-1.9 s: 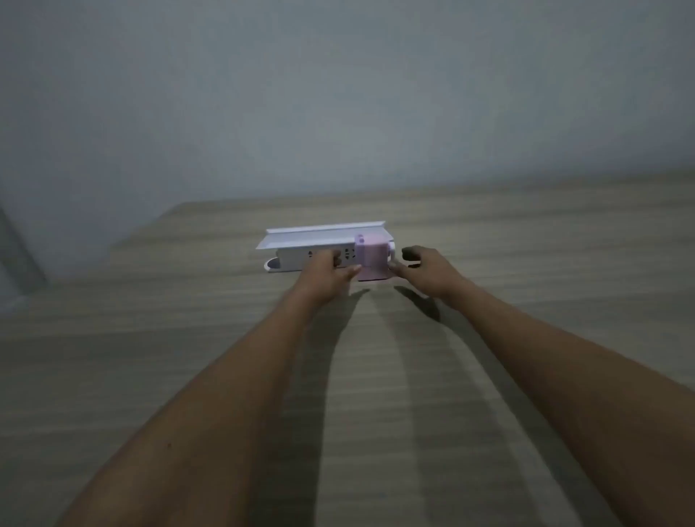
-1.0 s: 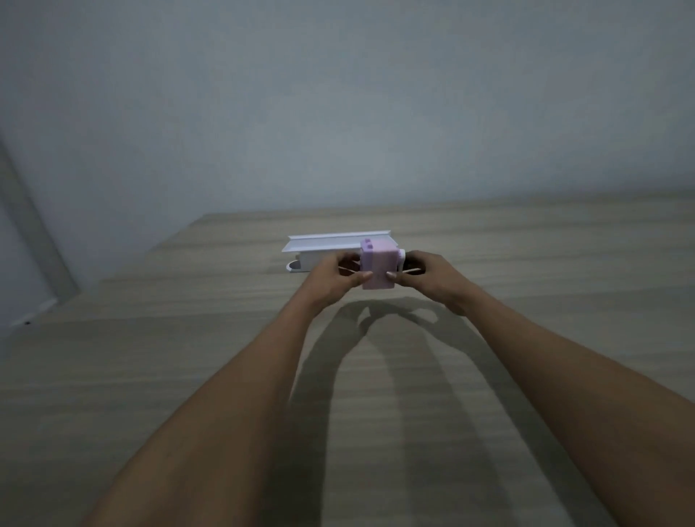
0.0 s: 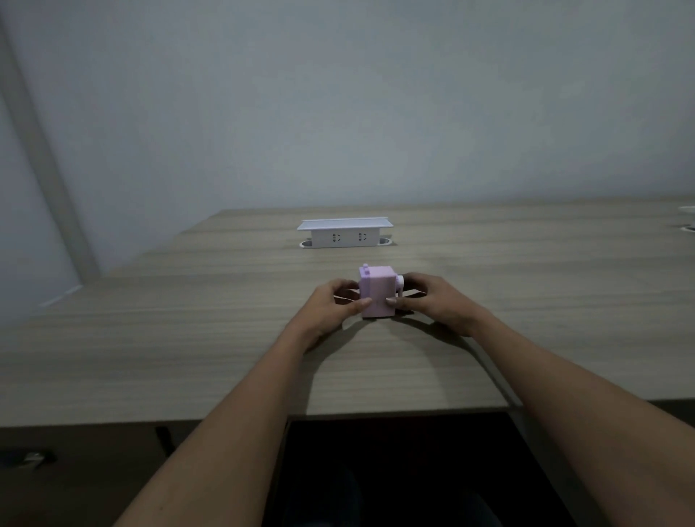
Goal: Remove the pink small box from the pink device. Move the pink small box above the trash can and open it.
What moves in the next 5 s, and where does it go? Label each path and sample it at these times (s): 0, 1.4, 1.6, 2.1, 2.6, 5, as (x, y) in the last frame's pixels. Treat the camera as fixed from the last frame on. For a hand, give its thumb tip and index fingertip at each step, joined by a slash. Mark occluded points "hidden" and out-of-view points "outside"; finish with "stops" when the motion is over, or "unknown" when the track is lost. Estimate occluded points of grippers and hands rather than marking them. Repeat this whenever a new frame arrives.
small translucent pink box: (372, 310) (353, 237) (409, 228) (637, 250) outside outside
left hand: (368, 300)/(361, 286) (345, 251)/(337, 225) (402, 241)/(392, 215) (617, 265)/(600, 234) outside outside
right hand: (391, 302)/(387, 285) (412, 258)/(419, 233) (439, 240)/(439, 221) (660, 260)/(646, 241) outside outside

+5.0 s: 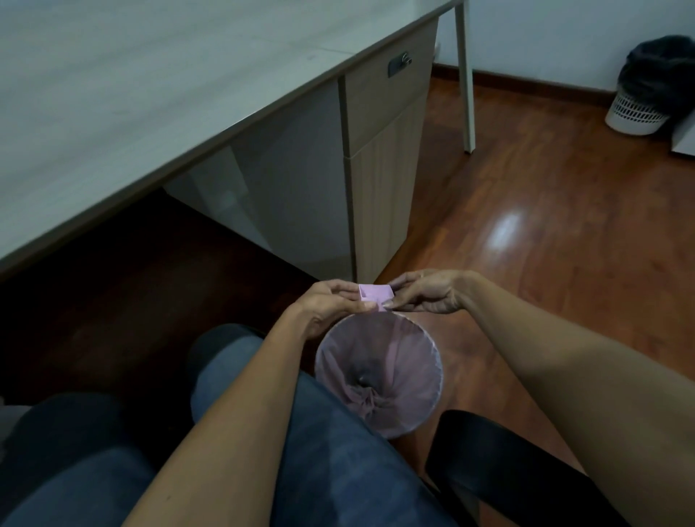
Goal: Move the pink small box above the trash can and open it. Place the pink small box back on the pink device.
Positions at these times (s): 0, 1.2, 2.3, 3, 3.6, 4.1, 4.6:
small translucent pink box: (376, 296) outside outside outside outside outside outside
left hand: (369, 311)/(362, 297) outside outside outside outside outside outside
right hand: (393, 309)/(384, 297) outside outside outside outside outside outside

